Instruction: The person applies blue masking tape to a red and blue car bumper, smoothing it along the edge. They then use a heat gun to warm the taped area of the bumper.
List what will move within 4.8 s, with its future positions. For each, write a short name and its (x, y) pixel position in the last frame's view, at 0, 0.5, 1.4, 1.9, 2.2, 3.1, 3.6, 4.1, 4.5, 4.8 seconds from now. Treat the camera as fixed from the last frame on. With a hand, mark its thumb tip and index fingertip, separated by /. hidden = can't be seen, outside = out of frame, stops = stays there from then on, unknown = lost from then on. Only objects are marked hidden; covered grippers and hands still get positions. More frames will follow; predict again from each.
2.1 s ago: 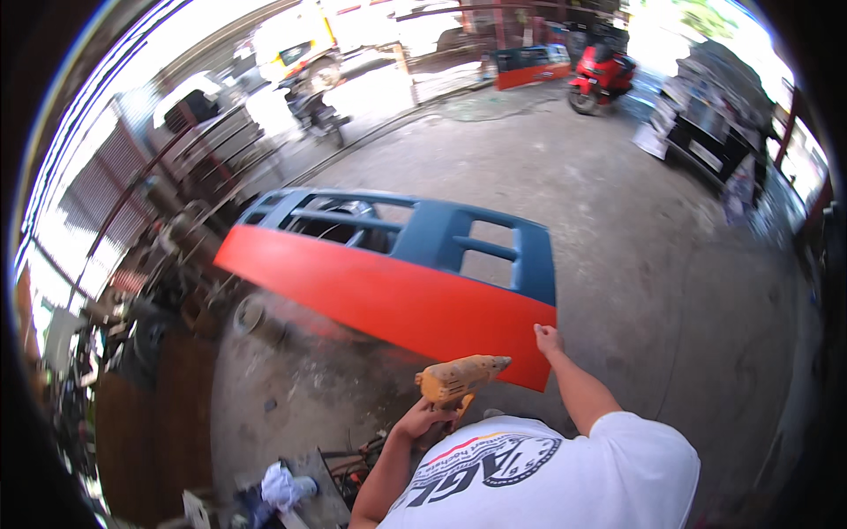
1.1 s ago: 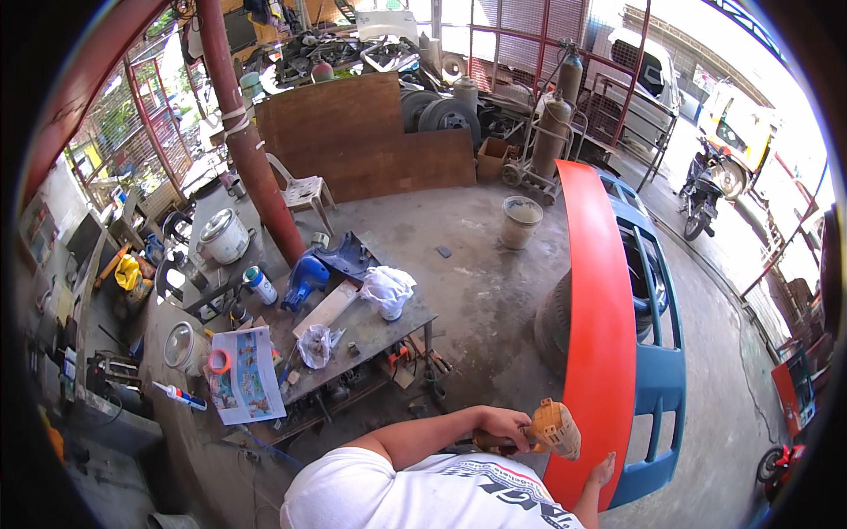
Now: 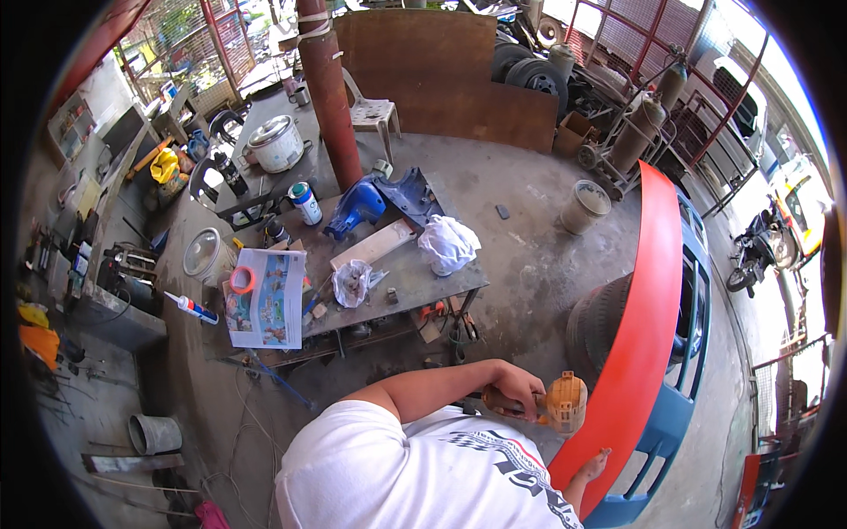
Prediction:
orange heat gun: (562, 402) (577, 337) (646, 177) (618, 161) (596, 153) (601, 161) (600, 161) (597, 160) (603, 162) (610, 170)
left hand: (530, 422)/(531, 420) (545, 355)/(556, 353) (643, 198)/(643, 193) (616, 178)/(616, 174) (596, 170)/(596, 167) (601, 177)/(601, 173) (600, 177)/(599, 173) (598, 176)/(597, 174) (604, 179)/(603, 175) (609, 189)/(609, 183)
right hand: (609, 447)/(603, 448) (624, 419)/(618, 419) (677, 261)/(669, 262) (657, 198)/(653, 201) (643, 174)/(643, 177) (650, 171)/(650, 175) (652, 179)/(651, 184) (645, 189)/(643, 195) (636, 208)/(629, 212) (629, 214)/(621, 217)

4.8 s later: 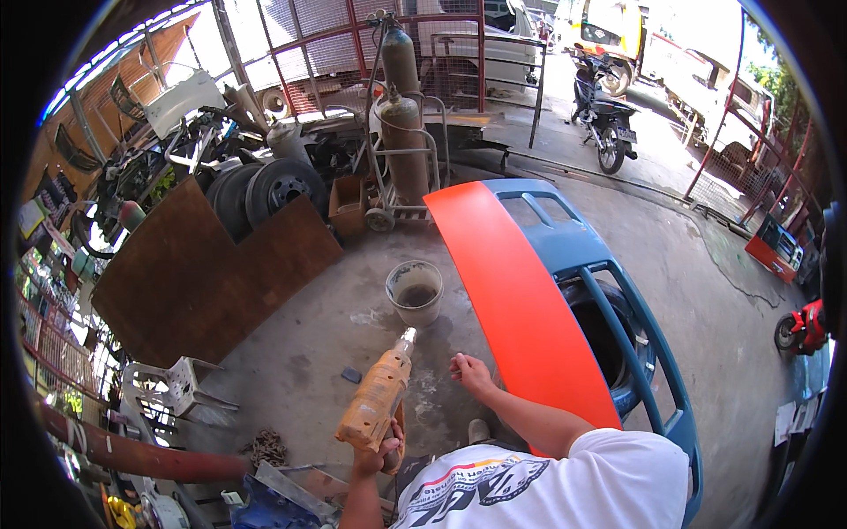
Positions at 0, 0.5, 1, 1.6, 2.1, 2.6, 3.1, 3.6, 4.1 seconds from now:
orange heat gun: (377, 397) (380, 401) (387, 404) (397, 396) stops
left hand: (397, 441)/(392, 420) (402, 442)/(398, 424) (404, 447)/(401, 430) (415, 440)/(413, 422) stops
right hand: (458, 356)/(452, 363) (436, 459)/(437, 457) (459, 460)/(462, 456) (474, 460)/(475, 456) (477, 458)/(479, 454) (479, 457)/(481, 452) stops

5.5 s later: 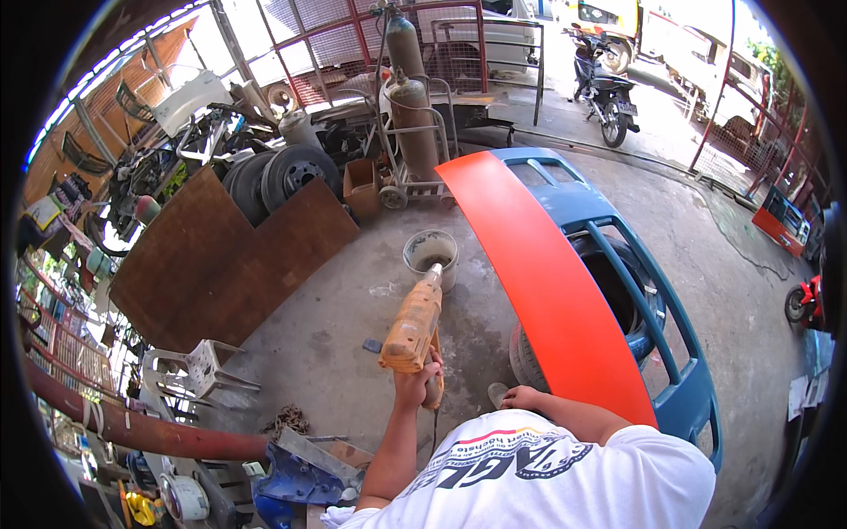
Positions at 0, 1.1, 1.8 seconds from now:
right hand: (502, 404)/(504, 401) (504, 400)/(506, 398) (501, 365)/(497, 361)

